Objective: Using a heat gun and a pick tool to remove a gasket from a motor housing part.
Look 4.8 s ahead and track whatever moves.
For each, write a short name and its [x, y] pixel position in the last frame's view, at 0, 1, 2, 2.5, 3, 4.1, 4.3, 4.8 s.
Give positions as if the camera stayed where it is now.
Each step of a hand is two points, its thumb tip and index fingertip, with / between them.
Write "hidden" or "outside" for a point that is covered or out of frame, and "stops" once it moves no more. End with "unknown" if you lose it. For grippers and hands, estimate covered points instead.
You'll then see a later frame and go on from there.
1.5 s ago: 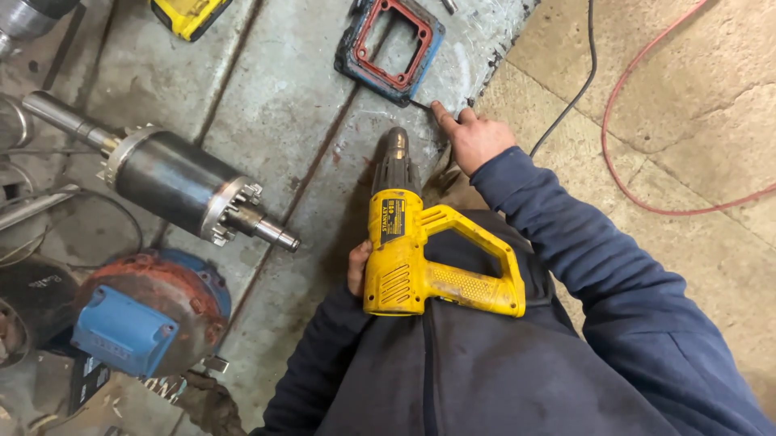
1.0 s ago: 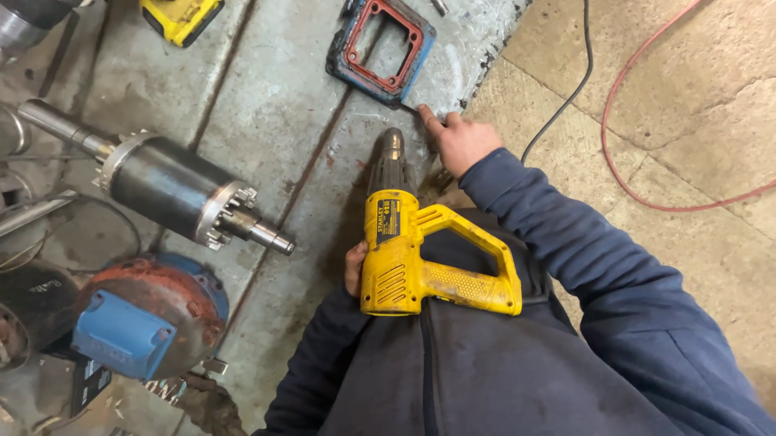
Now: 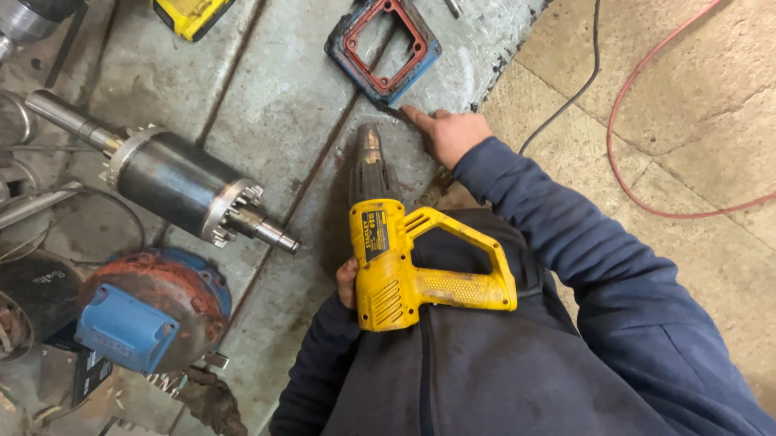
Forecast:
yellow heat gun: [383, 251] [381, 256] [381, 259] [385, 255] [418, 253] [438, 252] [430, 260] [427, 252]
thin metal scraping blade: [396, 114] [415, 110] [403, 113] [492, 84] outside outside outside outside
square blue housing frame with red gasket: [384, 45] [400, 37] [299, 108] stops
left hand: [354, 262]/[383, 247] [351, 273]/[382, 257] [358, 276]/[381, 253] [359, 272]/[383, 244] [394, 271]/[422, 236] [415, 273]/[436, 240] [409, 280]/[430, 242] [404, 271]/[425, 235]
right hand: [431, 130]/[405, 101] [441, 141]/[427, 106] [440, 141]/[415, 114] [510, 98]/[502, 78] [557, 3]/[549, 13] [572, 9]/outside outside outside

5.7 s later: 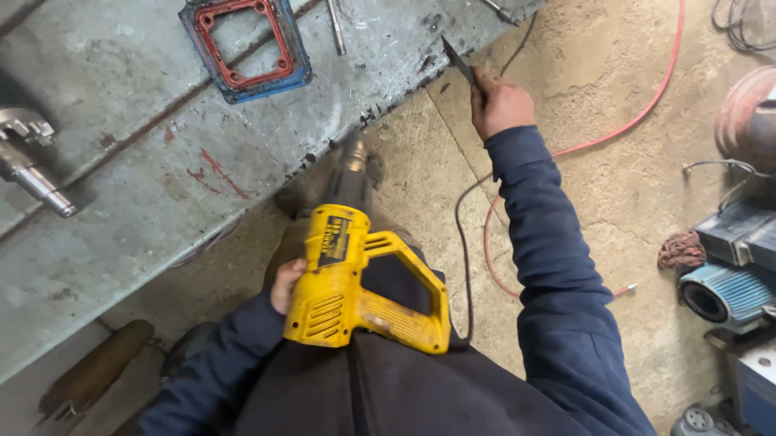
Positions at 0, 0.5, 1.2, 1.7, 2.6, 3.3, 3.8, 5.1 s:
yellow heat gun: [335, 257] [334, 256] [334, 253] [335, 253] [350, 268] [356, 253] [346, 253] [324, 253]
thin metal scraping blade: [462, 67] [430, 111] [398, 111] [416, 124] [558, 20] [517, 87] [446, 137] [390, 124]
left hand: [303, 260]/[334, 259] [301, 262]/[334, 254] [303, 255]/[341, 254] [304, 254]/[342, 254] [320, 278]/[349, 245] [325, 254]/[357, 243] [318, 254]/[353, 249] [294, 255]/[336, 252]
right hand: [474, 88]/[472, 71] [438, 126]/[433, 107] [409, 133]/[409, 112] [421, 141]/[412, 125] [549, 32]/[557, 20] [507, 106]/[508, 98] [452, 160]/[446, 158] [405, 152]/[397, 126]

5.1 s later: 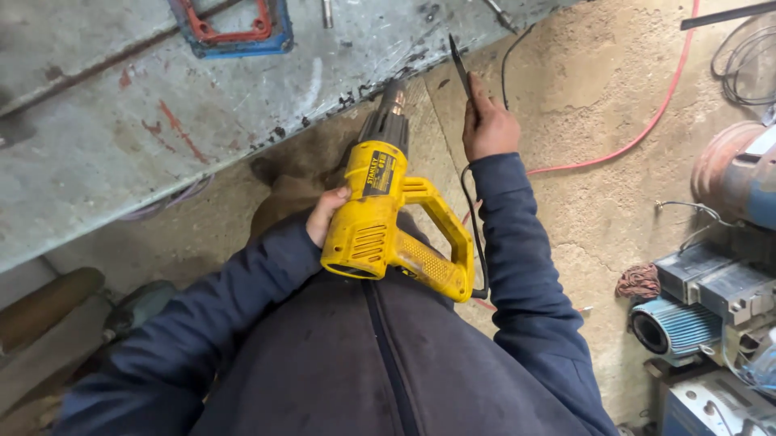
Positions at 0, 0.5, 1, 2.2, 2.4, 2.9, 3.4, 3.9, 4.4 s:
yellow heat gun: [373, 194] [378, 193] [373, 191] [366, 199] [365, 195] [366, 195] [376, 182] [359, 176] [371, 185]
thin metal scraping blade: [462, 73] [420, 110] [419, 96] [481, 64] [429, 85] [452, 73] [468, 42] [466, 55] [515, 47]
left hand: [344, 190]/[383, 195] [350, 189]/[386, 193] [343, 191]/[385, 196] [337, 192]/[372, 201] [335, 188]/[373, 196] [338, 187]/[376, 196] [344, 177]/[387, 190] [325, 160]/[365, 175] [339, 169]/[377, 182]
right hand: [469, 105]/[470, 75] [429, 128]/[425, 101] [436, 120]/[427, 93] [481, 98]/[487, 73] [455, 115]/[448, 82] [456, 107]/[449, 73] [484, 84]/[481, 50] [482, 97]/[479, 63] [511, 78]/[520, 50]

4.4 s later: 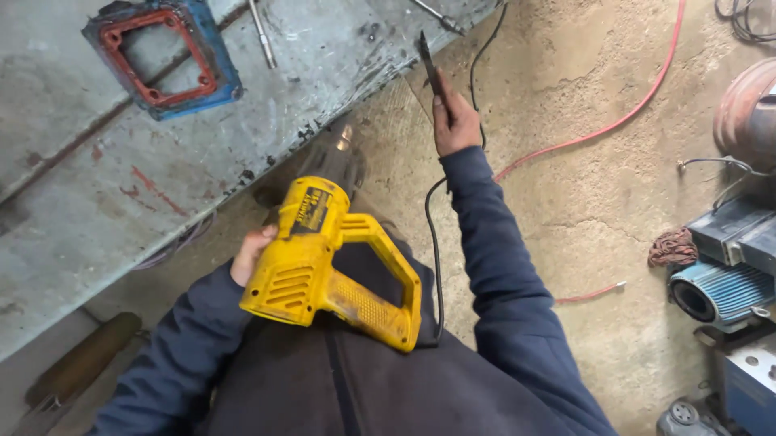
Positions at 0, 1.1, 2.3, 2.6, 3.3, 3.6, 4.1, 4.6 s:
yellow heat gun: [308, 233] [323, 234] [308, 237] [316, 244] [292, 256] [296, 254] [280, 250] [289, 251]
thin metal scraping blade: [430, 67] [448, 52] [379, 92] [354, 125] [351, 126] [367, 99] [334, 133] [358, 107]
left hand: [270, 225]/[315, 227] [290, 234]/[334, 235] [275, 241]/[318, 239] [281, 245]/[322, 245] [255, 263]/[306, 249] [263, 265]/[303, 242] [247, 259]/[297, 236] [252, 260]/[296, 243]
right hand: [435, 97]/[436, 69] [453, 81]/[456, 55] [392, 108]/[392, 101] [357, 141]/[359, 134] [353, 145]/[353, 137] [377, 124]/[378, 122] [346, 146]/[347, 147] [369, 126]/[375, 127]

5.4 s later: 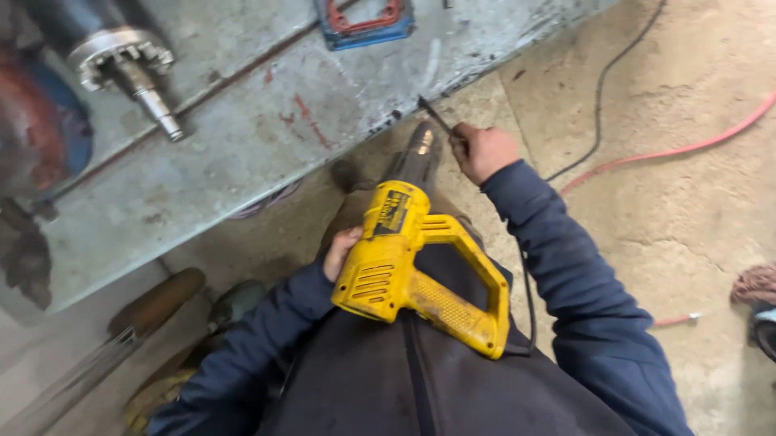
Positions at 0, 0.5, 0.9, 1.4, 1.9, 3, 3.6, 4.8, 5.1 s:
yellow heat gun: [390, 233] [372, 236] [376, 243] [367, 243] [367, 245] [362, 235] [377, 233] [338, 239] [355, 232]
thin metal scraping blade: [438, 119] [478, 114] [510, 99] [508, 116] [486, 129] [486, 137] [551, 71] [664, 25] [625, 67]
left hand: [359, 229]/[399, 234] [335, 237]/[365, 234] [338, 243]/[359, 243] [330, 241]/[355, 243] [331, 245]/[357, 248] [325, 234]/[345, 234] [342, 235]/[372, 232] [304, 242]/[309, 244] [323, 230]/[351, 233]
right hand: [453, 140]/[458, 135] [487, 133]/[490, 131] [510, 123]/[512, 120] [506, 140]/[507, 139] [491, 153]/[492, 153] [500, 161]/[502, 154] [566, 88]/[570, 94] [653, 39]/[648, 32] [619, 84]/[623, 77]

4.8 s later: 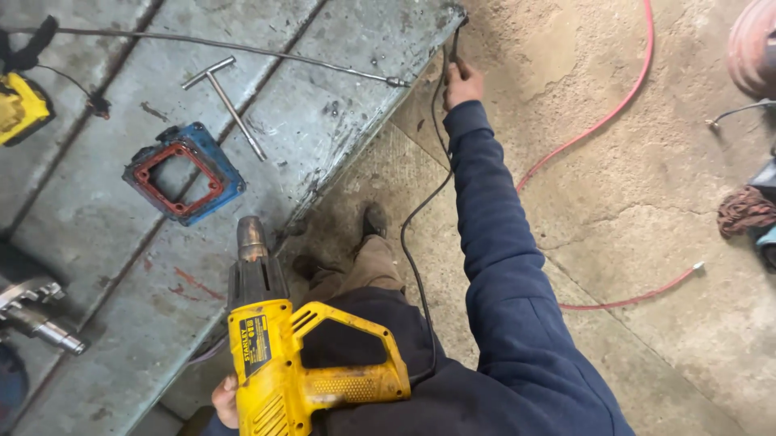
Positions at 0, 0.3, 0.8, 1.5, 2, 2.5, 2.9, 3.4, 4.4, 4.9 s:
yellow heat gun: [268, 357] [275, 346] [313, 321] [282, 336] [288, 333] [291, 339] [291, 345] [296, 337] [291, 336] [282, 335]
thin metal scraping blade: [455, 46] [435, 97] [348, 176] [302, 197] [257, 228] [245, 231] [267, 223] [282, 201] [313, 191] [321, 197]
left hand: [233, 377]/[240, 376] [242, 360]/[272, 349] [282, 336]/[309, 323] [255, 350]/[294, 336] [257, 345]/[297, 331] [263, 353]/[296, 335] [264, 369]/[284, 353] [268, 354]/[296, 336] [260, 353]/[295, 334] [250, 352]/[284, 334]
right hand: [452, 61]/[449, 55] [438, 113]/[441, 104] [364, 197]/[367, 198] [315, 212]/[315, 204] [300, 247]/[279, 232] [294, 247]/[264, 229] [302, 232]/[274, 216] [315, 219]/[293, 199] [336, 208]/[324, 188] [338, 214]/[326, 195]

